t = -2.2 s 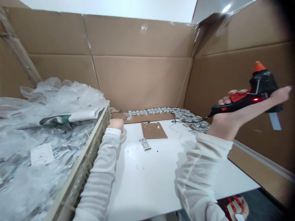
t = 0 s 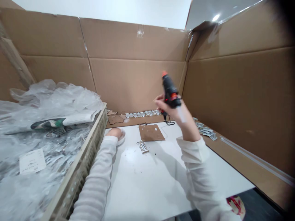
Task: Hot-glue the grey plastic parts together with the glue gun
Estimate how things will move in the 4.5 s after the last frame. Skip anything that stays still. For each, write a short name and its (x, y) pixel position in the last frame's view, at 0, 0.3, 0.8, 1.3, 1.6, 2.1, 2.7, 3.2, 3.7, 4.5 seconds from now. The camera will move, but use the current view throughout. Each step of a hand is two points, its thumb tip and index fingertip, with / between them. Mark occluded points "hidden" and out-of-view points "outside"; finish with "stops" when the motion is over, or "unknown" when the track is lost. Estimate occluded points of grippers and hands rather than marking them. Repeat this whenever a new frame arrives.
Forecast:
black and red hot glue gun: (170, 93) (141, 138) (139, 142) (141, 140) (139, 142) (140, 141) (156, 93) (156, 89) stops
grey pointed plastic part: (143, 147) hidden hidden hidden hidden hidden (146, 94) (148, 92) (150, 93) (151, 94)
left hand: (122, 134)/(120, 135) (121, 133)/(119, 134) (123, 131)/(120, 134) (122, 128)/(121, 131) (122, 127)/(122, 130) (121, 126)/(118, 127) (142, 96)/(139, 103) (150, 96)/(144, 100) (151, 92)/(146, 98) (153, 96)/(150, 101)
right hand: (155, 105)/(157, 103) (143, 143)/(143, 139) (140, 147)/(142, 144) (145, 144)/(144, 142) (143, 145)/(142, 143) (142, 144)/(144, 144) (145, 96)/(147, 96) (149, 88)/(145, 91) (153, 87)/(146, 94) (157, 88)/(143, 90)

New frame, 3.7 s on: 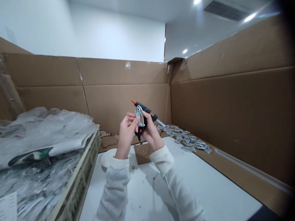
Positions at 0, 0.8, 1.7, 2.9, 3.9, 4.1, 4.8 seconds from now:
black and red hot glue gun: (143, 112) (145, 112) (144, 114) (154, 117) (153, 117) (153, 117) (159, 113)
grey pointed plastic part: (140, 116) (141, 117) (135, 118) (129, 114) (130, 114) (130, 114) (120, 114)
left hand: (140, 116)/(137, 120) (143, 119)/(141, 123) (139, 118)/(137, 122) (133, 116)/(132, 117) (135, 117)/(134, 117) (135, 117)/(133, 117) (126, 117)/(121, 118)
right hand: (142, 111)/(137, 117) (145, 111)/(133, 113) (138, 115)/(135, 115) (151, 115)/(148, 124) (148, 114)/(151, 126) (149, 115)/(151, 126) (154, 110)/(155, 121)

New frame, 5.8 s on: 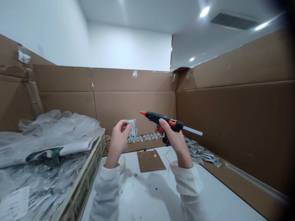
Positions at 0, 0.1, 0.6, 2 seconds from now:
black and red hot glue gun: (163, 122) (159, 125) (154, 126) (166, 121)
grey pointed plastic part: (132, 130) (131, 130) (132, 129) (124, 126)
left hand: (133, 124)/(133, 124) (131, 124)/(131, 122) (131, 125)/(132, 122) (123, 123)/(122, 122)
right hand: (159, 119)/(158, 130) (155, 122)/(155, 133) (149, 124)/(152, 137) (160, 117)/(160, 126)

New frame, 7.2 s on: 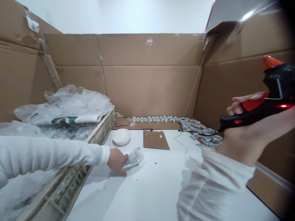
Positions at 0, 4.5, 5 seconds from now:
black and red hot glue gun: (277, 93) (294, 96) (292, 96)
grey pointed plastic part: (132, 161) (136, 168) (136, 168)
right hand: outside/(257, 97) outside/(271, 98) outside/(269, 99)

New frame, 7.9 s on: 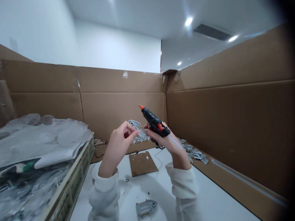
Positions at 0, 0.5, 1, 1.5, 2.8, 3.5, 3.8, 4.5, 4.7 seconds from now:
black and red hot glue gun: (154, 123) (156, 124) (158, 122) (158, 119) (159, 124) (159, 124) (160, 124) (162, 124) (180, 119)
grey pointed plastic part: (137, 128) (141, 130) (141, 127) (135, 121) (133, 116) (133, 117) (133, 116) (133, 117) (127, 116)
left hand: (139, 131)/(133, 135) (137, 127)/(137, 134) (140, 126)/(140, 126) (139, 120)/(138, 123) (136, 119)/(137, 130) (136, 120)/(137, 129) (137, 120)/(138, 128) (136, 119)/(139, 128) (131, 120)/(133, 127)
right hand: (145, 131)/(147, 130) (147, 132)/(150, 131) (148, 129)/(150, 129) (148, 124)/(148, 122) (155, 120)/(152, 131) (156, 119)/(153, 132) (157, 118)/(155, 133) (159, 118)/(158, 133) (176, 112)/(171, 129)

